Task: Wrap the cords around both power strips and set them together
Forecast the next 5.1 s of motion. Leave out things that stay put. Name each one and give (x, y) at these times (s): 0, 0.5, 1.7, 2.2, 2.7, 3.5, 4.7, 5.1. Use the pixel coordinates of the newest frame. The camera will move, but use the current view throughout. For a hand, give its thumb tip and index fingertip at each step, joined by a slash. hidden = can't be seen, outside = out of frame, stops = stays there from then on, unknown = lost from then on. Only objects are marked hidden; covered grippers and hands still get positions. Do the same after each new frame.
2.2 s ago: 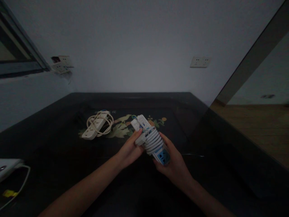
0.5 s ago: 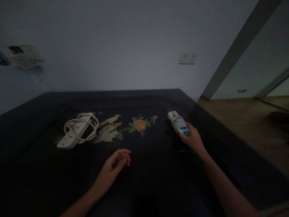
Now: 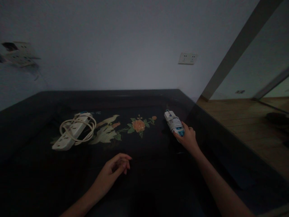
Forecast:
white power strip with cream cord: (74, 131) (74, 131) (74, 131) (78, 129) (77, 129) (86, 131) (137, 164) (135, 169)
left hand: (129, 161)/(132, 160) (129, 162)/(132, 162) (111, 154)/(116, 147) (72, 132)/(64, 128) (75, 140)/(56, 127) (83, 139)/(68, 125) (140, 191)/(130, 159) (125, 158)/(126, 144)
right hand: (175, 131)/(182, 122) (174, 132)/(183, 120) (168, 142)/(163, 139) (161, 152)/(156, 150) (159, 154)/(154, 153) (158, 155)/(154, 155) (156, 155)/(152, 154) (142, 164)/(142, 164)

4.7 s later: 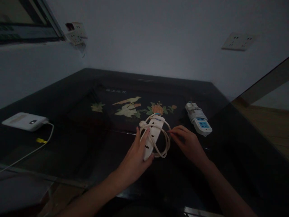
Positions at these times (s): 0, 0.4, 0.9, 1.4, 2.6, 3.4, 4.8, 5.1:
left hand: (152, 157)/(149, 130) (145, 127)/(148, 118) (145, 132)/(148, 124) (143, 133)/(146, 124) (145, 132)/(146, 124) (143, 134)/(146, 124) (146, 133)/(148, 129) (144, 135)/(148, 131)
right hand: (172, 134)/(168, 133) (159, 137)/(158, 138) (150, 140)/(151, 134) (161, 132)/(159, 134) (159, 135)/(153, 130) (150, 134)/(147, 136) (165, 136)/(162, 131) (170, 134)/(167, 131)

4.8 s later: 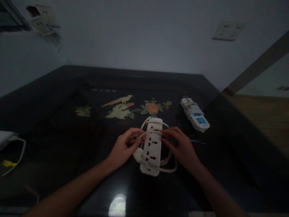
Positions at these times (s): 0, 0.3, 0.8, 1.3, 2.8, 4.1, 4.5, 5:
white power strip with cream cord: (153, 146) (153, 146) (153, 146) (155, 146) (154, 134) (155, 146) (155, 147) (158, 146)
left hand: (142, 139)/(144, 134) (141, 142)/(144, 137) (138, 153)/(147, 152) (147, 176)/(148, 161) (167, 156)/(165, 160) (160, 145)/(157, 142) (160, 144)/(152, 142) (160, 148)/(149, 142)
right hand: (164, 139)/(160, 133) (169, 136)/(165, 133) (176, 134)/(172, 131) (176, 136)/(171, 134) (185, 182)/(183, 181) (174, 159)/(172, 146) (154, 175)/(165, 146) (161, 162)/(170, 142)

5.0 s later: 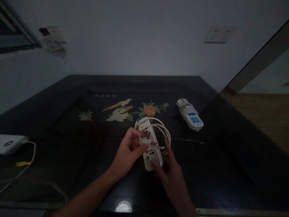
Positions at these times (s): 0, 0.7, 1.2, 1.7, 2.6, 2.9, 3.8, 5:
white power strip with cream cord: (151, 143) (154, 142) (155, 140) (158, 131) (160, 133) (163, 131) (163, 129) (157, 136)
left hand: (149, 144)/(140, 139) (81, 119)/(90, 117) (110, 127)/(111, 125) (119, 129)/(119, 128) (103, 149)/(112, 146) (110, 144)/(117, 142) (109, 124)/(126, 117) (157, 140)/(163, 125)
right hand: (154, 159)/(165, 141) (161, 154)/(171, 140) (168, 149)/(164, 140) (173, 135)/(166, 131) (168, 149)/(168, 133) (172, 146)/(172, 131) (173, 139)/(171, 131) (157, 169)/(160, 152)

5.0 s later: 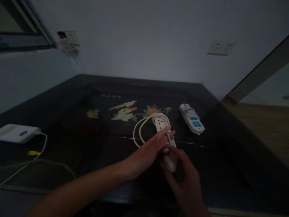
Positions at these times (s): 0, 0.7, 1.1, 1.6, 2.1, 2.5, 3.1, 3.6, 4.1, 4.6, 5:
white power strip with cream cord: (164, 134) (163, 132) (162, 124) (164, 129) (165, 133) (164, 133) (160, 133) (152, 132) (155, 131) stops
left hand: (165, 136)/(169, 125) (142, 125)/(149, 125) (149, 128)/(149, 123) (149, 140)/(147, 130) (131, 127)/(124, 127) (125, 131)/(122, 130) (150, 165)/(148, 156) (149, 165)/(150, 164) (147, 155)/(150, 149) (148, 147)/(145, 123) (150, 147)/(146, 125)
right hand: (163, 164)/(166, 148) (165, 149)/(159, 133) (151, 135)/(149, 122) (147, 139)/(147, 131) (179, 137)/(168, 128) (174, 144)/(157, 137) (163, 143)/(151, 135) (150, 145)/(141, 132) (176, 130)/(173, 131) (164, 136)/(166, 131) (163, 138)/(166, 131)

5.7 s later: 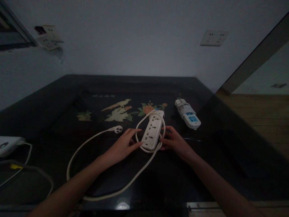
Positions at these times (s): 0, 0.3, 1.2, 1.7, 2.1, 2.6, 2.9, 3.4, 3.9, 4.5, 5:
white power strip with cream cord: (153, 130) (152, 130) (155, 132) (156, 132) (158, 131) (157, 130) (157, 130) (158, 130) (156, 130) (155, 133) (154, 135)
left hand: (141, 142)/(142, 133) (142, 174)/(144, 164) (114, 131)/(113, 124) (118, 128)/(117, 133) (147, 126)/(145, 124) (162, 133)/(159, 131) (165, 134)/(163, 131) (166, 137)/(165, 134) (164, 141)/(164, 136) (167, 136)/(172, 132) (163, 136)/(167, 137)
right hand: (159, 139)/(162, 131) (161, 135)/(162, 131) (165, 145)/(165, 129) (161, 147)/(169, 127) (168, 141)/(168, 128) (166, 142)/(170, 132) (167, 140)/(172, 132) (174, 141)/(174, 131) (172, 142)/(171, 133) (167, 144)/(170, 136) (167, 146)/(170, 139)

